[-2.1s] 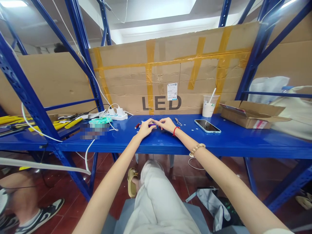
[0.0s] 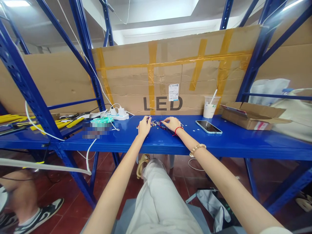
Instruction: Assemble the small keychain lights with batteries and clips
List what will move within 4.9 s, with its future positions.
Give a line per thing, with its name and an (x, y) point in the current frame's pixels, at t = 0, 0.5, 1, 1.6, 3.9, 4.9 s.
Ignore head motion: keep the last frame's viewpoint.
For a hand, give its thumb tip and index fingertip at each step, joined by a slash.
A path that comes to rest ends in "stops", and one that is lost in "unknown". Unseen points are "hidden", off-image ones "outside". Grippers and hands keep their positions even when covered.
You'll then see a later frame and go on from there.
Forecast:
left hand: (151, 118)/(151, 119) (148, 116)/(144, 116) (151, 117)/(149, 117) (150, 118)/(151, 123) unknown
right hand: (162, 121)/(163, 123) (161, 125)/(160, 123) (159, 125)/(158, 126) (157, 126)/(159, 126) (152, 122)/(152, 120) (149, 126)/(150, 130)

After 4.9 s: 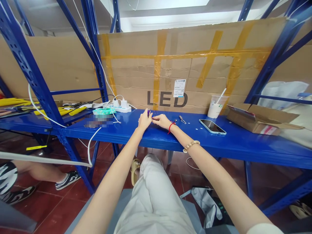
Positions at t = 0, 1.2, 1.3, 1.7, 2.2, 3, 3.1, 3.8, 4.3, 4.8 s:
right hand: (152, 121)/(152, 124) (157, 113)/(156, 114) (156, 114)/(156, 115) (156, 115)/(155, 116) (153, 116)/(154, 111) (153, 117)/(151, 112) (153, 117)/(150, 113) (152, 120)/(149, 118) (155, 116)/(155, 108) (152, 118)/(150, 114)

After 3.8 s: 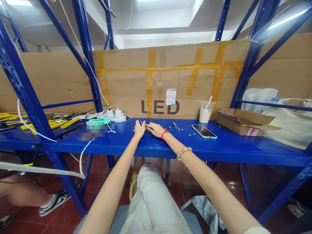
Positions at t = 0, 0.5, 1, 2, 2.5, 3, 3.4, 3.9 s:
left hand: (144, 121)/(143, 123) (148, 123)/(146, 124) (144, 121)/(143, 122) (148, 122)/(147, 123) (150, 125)/(148, 124) (150, 125)/(145, 122) (148, 121)/(146, 122) unknown
right hand: (147, 128)/(144, 126) (150, 124)/(149, 117) (147, 126)/(145, 123) (149, 126)/(147, 129) (150, 122)/(148, 123) (157, 125)/(156, 125) (149, 122)/(148, 122) (154, 117)/(153, 117)

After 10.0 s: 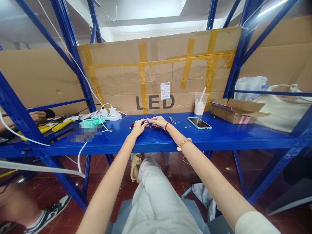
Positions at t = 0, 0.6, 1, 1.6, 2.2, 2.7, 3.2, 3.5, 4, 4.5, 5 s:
small purple keychain light: (146, 122) (146, 124) (146, 123) (147, 122) (146, 123) (146, 122) (146, 123) (144, 124) (144, 124) (143, 123) (139, 122)
right hand: (145, 120)/(147, 122) (146, 122)/(150, 125) (145, 122)/(148, 125) (147, 121)/(147, 121) (146, 123)/(149, 124) (146, 122)/(148, 124) (146, 122)/(146, 122) (146, 122)/(146, 122) (143, 122)/(146, 123) (143, 120)/(144, 121) (152, 113)/(151, 115)

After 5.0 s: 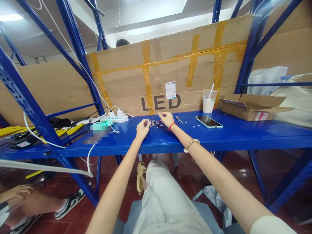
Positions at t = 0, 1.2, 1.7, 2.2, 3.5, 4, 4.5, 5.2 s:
right hand: (158, 114)/(157, 116) (156, 126)/(158, 125) (158, 123)/(159, 125) (151, 125)/(151, 124) (149, 126)/(148, 126) (153, 118)/(152, 119) (151, 118)/(150, 118) (150, 121)/(148, 117)

